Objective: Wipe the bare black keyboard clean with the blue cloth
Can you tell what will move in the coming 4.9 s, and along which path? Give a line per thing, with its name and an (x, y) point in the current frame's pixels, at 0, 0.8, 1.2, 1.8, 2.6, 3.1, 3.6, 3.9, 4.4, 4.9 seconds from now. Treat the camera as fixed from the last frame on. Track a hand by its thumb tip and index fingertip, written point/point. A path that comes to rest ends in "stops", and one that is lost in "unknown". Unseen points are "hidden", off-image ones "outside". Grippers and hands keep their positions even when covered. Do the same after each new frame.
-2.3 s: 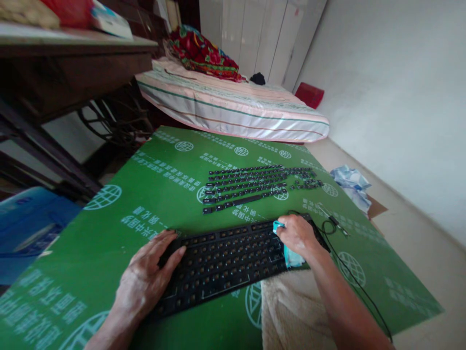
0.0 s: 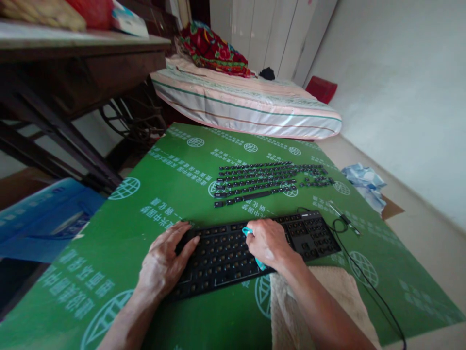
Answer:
blue cloth: (253, 246) (234, 254) (201, 261) (221, 254) (258, 237) (278, 241) (285, 244) (292, 257) (282, 257) (266, 265)
left hand: (198, 240)/(192, 227) (194, 241)/(194, 229) (187, 241)/(191, 227) (185, 239)/(189, 226) (184, 235)/(184, 222) (183, 234)/(185, 221) (183, 235)/(186, 224) (181, 233)/(184, 222) (186, 229)/(188, 219) (189, 230)/(188, 220)
right hand: (253, 234)/(251, 238) (234, 242)/(232, 244) (197, 251)/(196, 250) (218, 244)/(218, 246) (258, 219)/(253, 218) (276, 220)/(271, 221) (286, 231)/(280, 228) (294, 244)/(288, 247) (284, 260)/(279, 264) (268, 268)/(265, 273)

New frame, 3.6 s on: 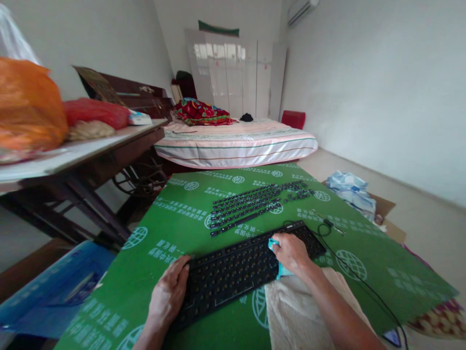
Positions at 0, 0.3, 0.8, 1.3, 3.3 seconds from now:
blue cloth: (278, 258) (284, 268) (274, 269) (259, 278) (289, 268)
left hand: (188, 266)/(191, 258) (186, 266)/(189, 256) (191, 261)/(192, 253) (193, 261)/(193, 254) (186, 347)/(183, 308)
right hand: (276, 244)/(272, 244) (283, 255)/(280, 259) (275, 270)/(273, 276) (261, 279)/(260, 286) (282, 251)/(275, 251)

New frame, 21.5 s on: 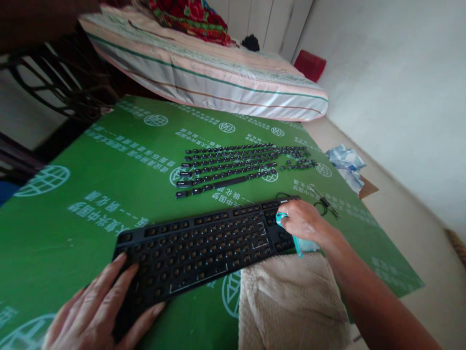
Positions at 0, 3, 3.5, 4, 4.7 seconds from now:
blue cloth: (294, 235) (288, 241) stops
right hand: (285, 220)/(280, 224) (290, 235)/(284, 240) (292, 238)/(285, 242) (292, 237)/(283, 235) (293, 239)/(283, 236)

